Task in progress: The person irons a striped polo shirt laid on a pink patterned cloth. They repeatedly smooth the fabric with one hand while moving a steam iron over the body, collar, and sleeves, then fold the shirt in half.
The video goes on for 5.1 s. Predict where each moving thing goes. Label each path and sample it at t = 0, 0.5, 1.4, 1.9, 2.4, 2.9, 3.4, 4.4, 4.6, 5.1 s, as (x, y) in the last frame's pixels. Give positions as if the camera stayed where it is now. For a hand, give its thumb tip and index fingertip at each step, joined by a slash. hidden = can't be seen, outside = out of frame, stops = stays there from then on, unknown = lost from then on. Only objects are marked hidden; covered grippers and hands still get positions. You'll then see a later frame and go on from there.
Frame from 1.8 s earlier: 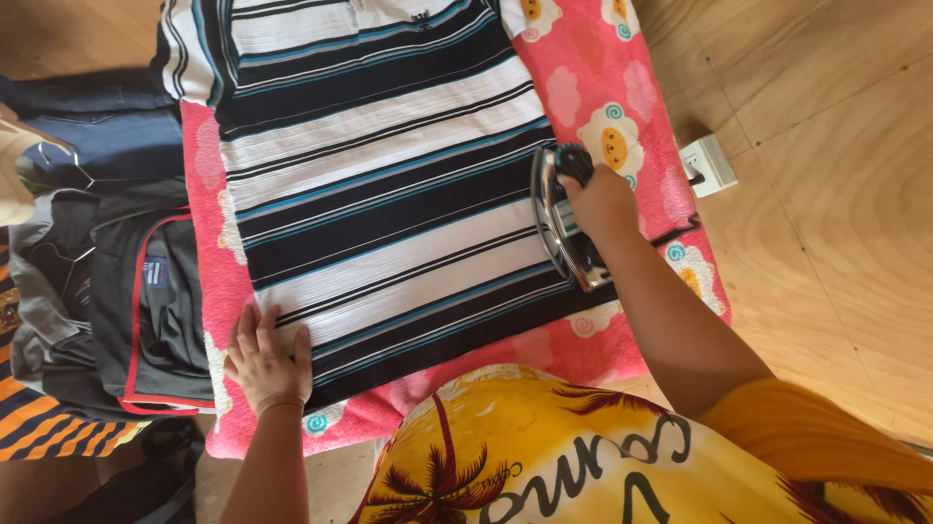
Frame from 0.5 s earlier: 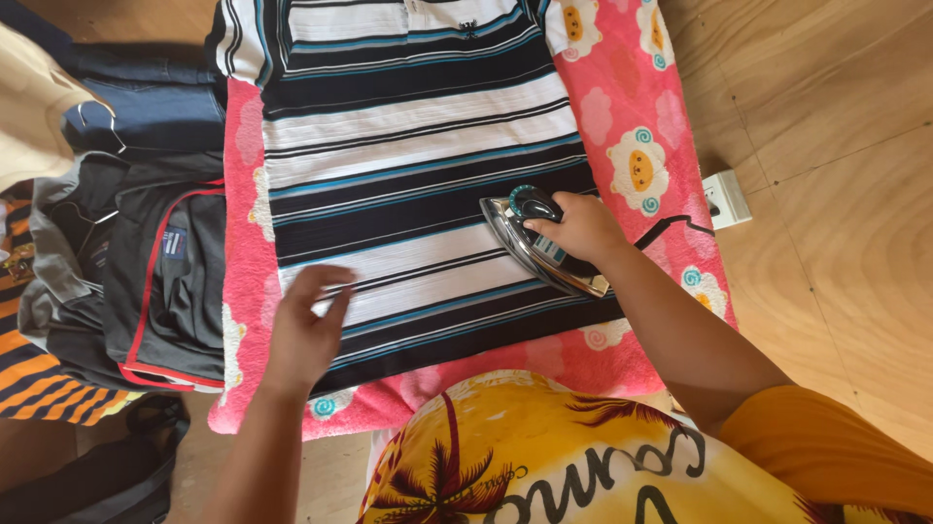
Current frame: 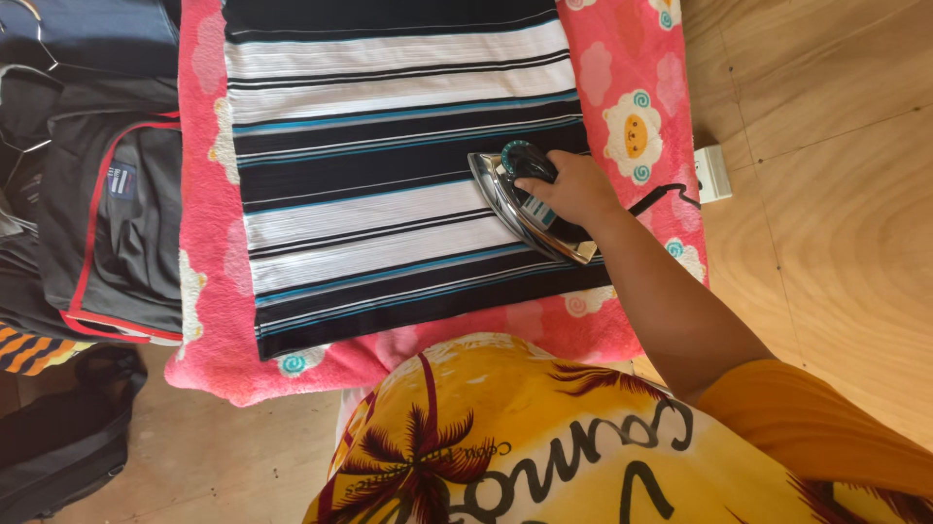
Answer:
chrome and black clothes iron: (531, 205) (484, 218) (317, 271) (293, 248) (288, 263) (304, 296) (351, 275) (405, 256) (412, 204) (460, 260)
right hand: (518, 183)/(545, 175) (466, 224)/(475, 198) (282, 255)/(317, 242) (265, 217)/(306, 221) (262, 231)/(299, 235) (285, 268)/(320, 271) (337, 244)/(368, 251) (396, 224)/(423, 235) (401, 170)/(428, 183) (449, 229)/(476, 233)

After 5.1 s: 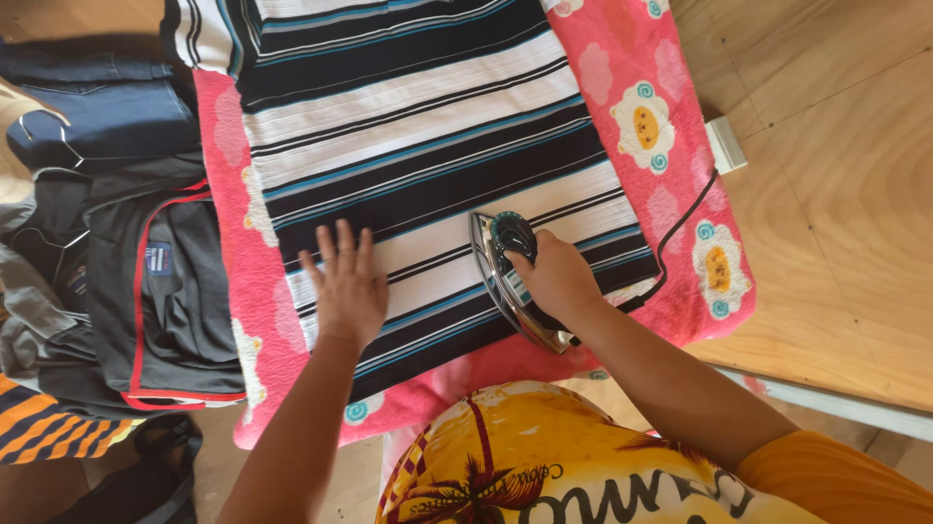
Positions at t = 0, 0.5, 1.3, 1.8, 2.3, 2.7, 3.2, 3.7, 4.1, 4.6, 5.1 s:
chrome and black clothes iron: (520, 278) (545, 210) (606, 206) (645, 127) (636, 85) (649, 82) (649, 82) (649, 82) (649, 82) (641, 80) (646, 75)
black, white and blue striped polo shirt: (423, 146) (423, 146) (423, 146) (423, 146) (423, 146) (423, 138) (453, 198) (460, 207) (459, 211) (439, 220) (439, 220)
left hand: (384, 274)/(364, 230) (458, 253)/(435, 211) (460, 251)/(437, 209) (361, 249)/(328, 217) (300, 248)/(275, 251) (307, 255)/(296, 259) (337, 327)/(328, 331) (363, 375)/(340, 363) (355, 416)/(335, 416) (307, 363)/(293, 367) (295, 352)/(283, 354)
right hand: (508, 251)/(534, 250) (538, 177)/(562, 176) (602, 172)/(624, 168) (638, 91)/(665, 89) (615, 76)/(637, 50) (598, 163)/(615, 157) (644, 215)/(663, 204) (649, 268)/(670, 258) (670, 284)/(679, 277) (653, 83)/(678, 59) (634, 30)/(654, 46)

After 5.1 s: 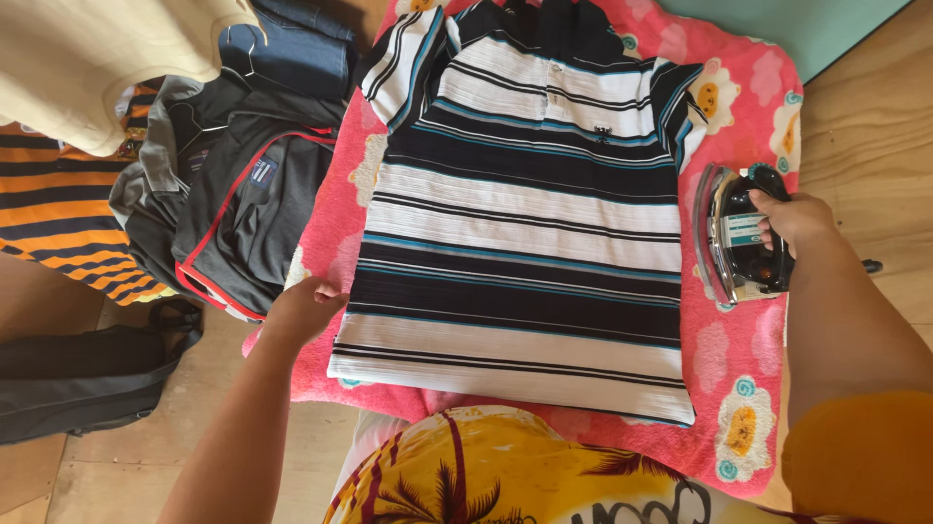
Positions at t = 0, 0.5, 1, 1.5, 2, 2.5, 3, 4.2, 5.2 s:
chrome and black clothes iron: (744, 233) (681, 240) (446, 277) (419, 216) (409, 255) (409, 238) (446, 296) (474, 217) (515, 257)
left hand: (346, 298)/(332, 294) (361, 303)/(358, 308) (366, 316)/(363, 312) (364, 329)/(359, 324) (364, 329)/(359, 323) (366, 326)/(361, 320) (395, 272)/(395, 228) (410, 280)/(412, 224) (465, 278)/(464, 225)
right hand: (751, 193)/(761, 213) (687, 193)/(698, 214) (436, 235)/(463, 241) (414, 176)/(444, 189) (406, 216)/(432, 229) (407, 204)/(433, 215) (441, 265)/(463, 278) (476, 180)/(497, 192) (521, 223)/(537, 239)

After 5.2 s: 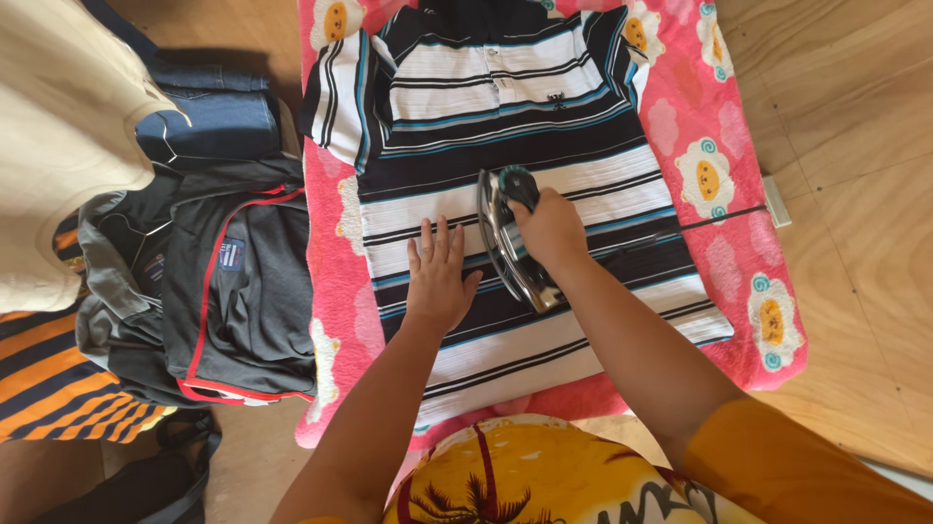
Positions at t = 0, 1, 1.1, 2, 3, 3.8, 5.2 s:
chrome and black clothes iron: (518, 237) (523, 175) (535, 191) (564, 160) (591, 180) (631, 165) (672, 203)
left hand: (478, 276)/(457, 226) (486, 271)/(460, 223) (486, 271)/(461, 222) (542, 259)/(516, 214) (544, 256)/(519, 210) (543, 256)/(518, 211) (391, 315)/(346, 286)
right hand: (511, 203)/(532, 212) (512, 142)/(531, 144) (525, 159)/(542, 162) (560, 123)/(582, 125) (586, 145)/(605, 146) (631, 129)/(652, 132) (671, 165)/(696, 168)

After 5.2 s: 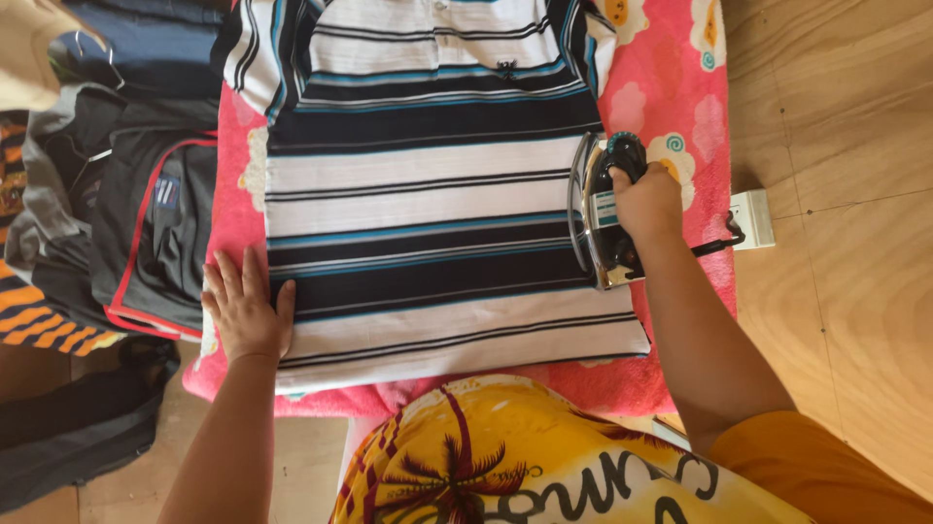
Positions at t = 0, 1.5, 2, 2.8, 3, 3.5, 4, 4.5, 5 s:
chrome and black clothes iron: (611, 208) (398, 305) (403, 293) (674, 160) (676, 148) stops
black, white and blue striped polo shirt: (437, 221) (437, 221) (437, 221) (437, 221) (437, 221) (439, 221) (452, 236) (455, 269) (440, 298)
left hand: (296, 282)/(249, 245) (280, 287)/(268, 296) (278, 285)/(267, 289) (290, 284)/(276, 290) (290, 283)/(276, 291) (282, 240)/(248, 207) (285, 243)/(268, 239) (297, 309)/(283, 306) (254, 299)/(242, 297)
right hand: (613, 169)/(640, 176) (390, 333)/(402, 305) (391, 318)/(403, 290) (670, 121)/(707, 111) (675, 107)/(704, 114) (586, 189)/(616, 172) (616, 224)/(641, 217) (609, 277)/(634, 259) outside

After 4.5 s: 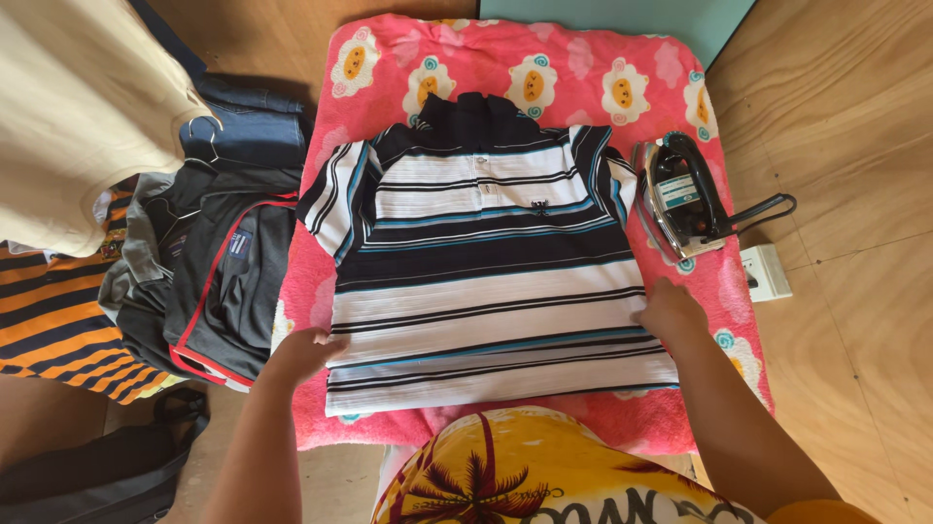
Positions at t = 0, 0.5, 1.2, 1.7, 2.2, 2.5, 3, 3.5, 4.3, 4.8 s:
black, white and blue striped polo shirt: (487, 309) (479, 323) (479, 323) (486, 305) (466, 279) (464, 271) (453, 272) (470, 287) (473, 295) (470, 302)
left hand: (347, 344)/(332, 344) (314, 331)/(301, 332) (306, 251)/(287, 240) (304, 190)/(288, 181) (258, 202)/(238, 195) (315, 145)/(299, 127) (327, 163)/(308, 139) (353, 316)/(327, 316) (349, 347)/(329, 352) (342, 352)/(335, 348)
right hand: (626, 316)/(648, 300) outside/(631, 520) (439, 224)/(439, 212) (442, 129)/(446, 114) (457, 101)/(463, 79) (432, 136)/(425, 107) (452, 173)/(446, 144) (480, 314)/(479, 297) (675, 180)/(705, 182) (681, 143)/(693, 163)

